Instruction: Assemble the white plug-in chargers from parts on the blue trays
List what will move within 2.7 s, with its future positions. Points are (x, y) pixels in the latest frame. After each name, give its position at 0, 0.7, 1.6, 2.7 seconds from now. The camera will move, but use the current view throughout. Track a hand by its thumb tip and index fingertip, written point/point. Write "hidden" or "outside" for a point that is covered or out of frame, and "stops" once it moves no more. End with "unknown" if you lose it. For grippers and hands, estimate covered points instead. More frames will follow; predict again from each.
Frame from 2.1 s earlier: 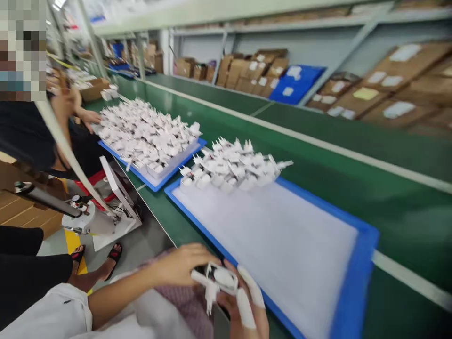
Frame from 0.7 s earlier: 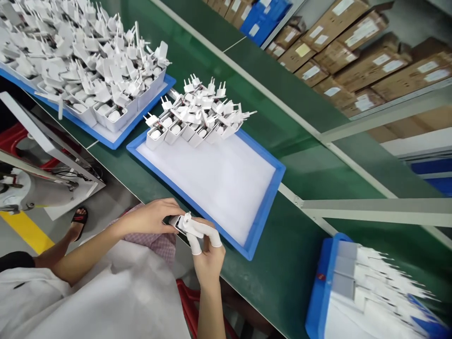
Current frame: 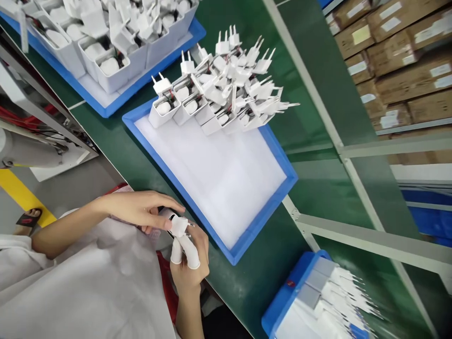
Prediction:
white plug-in charger: (177, 225) (175, 224) (181, 226) (188, 247)
left hand: (173, 227)/(185, 215) (177, 221)/(183, 219) (183, 221)/(191, 218) (161, 202)/(166, 201)
right hand: (179, 240)/(176, 234) (177, 236)/(180, 225) (189, 224)/(183, 217) (183, 253)/(198, 241)

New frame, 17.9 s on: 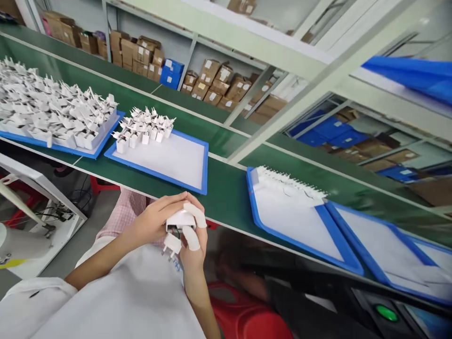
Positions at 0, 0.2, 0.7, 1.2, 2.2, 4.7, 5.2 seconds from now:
white plug-in charger: (177, 227) (174, 225) (173, 214) (172, 188) (172, 189) (314, 197) hidden
left hand: (174, 216)/(188, 204) (164, 218)/(184, 206) (166, 212)/(182, 202) (167, 194)/(169, 192) (172, 193)/(171, 191) unknown
right hand: (185, 223)/(187, 201) (179, 220)/(179, 202) (174, 208)/(179, 198) (171, 191)/(177, 180) (175, 193)/(174, 186) (313, 191)/(306, 195) unknown

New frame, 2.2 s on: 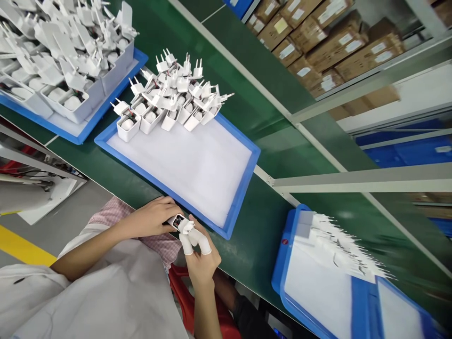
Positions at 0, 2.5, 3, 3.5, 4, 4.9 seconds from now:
white plug-in charger: (182, 224) (380, 278) hidden hidden hidden hidden
white plug-in charger: (128, 127) (128, 127) (128, 127) (131, 134) (168, 218) (175, 218)
right hand: (184, 233)/(186, 226) (387, 271)/(369, 268) unknown

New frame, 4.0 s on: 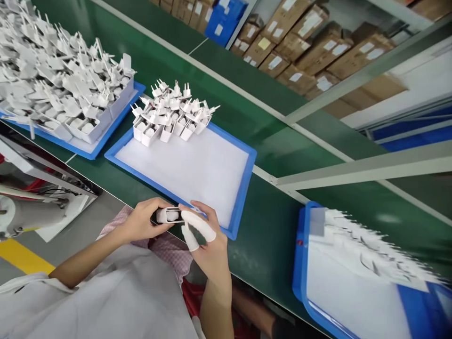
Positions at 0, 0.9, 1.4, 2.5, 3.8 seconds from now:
white plug-in charger: (169, 216) (178, 218) (181, 215) (178, 222) (174, 218)
left hand: (171, 220)/(171, 210) (181, 223)/(178, 212) (174, 222)/(177, 220) (178, 211)/(180, 216) (177, 209)/(174, 212)
right hand: (187, 225)/(181, 209) (183, 223)/(184, 219) (184, 222)/(185, 221) (188, 220)/(186, 218) (172, 224)/(175, 212)

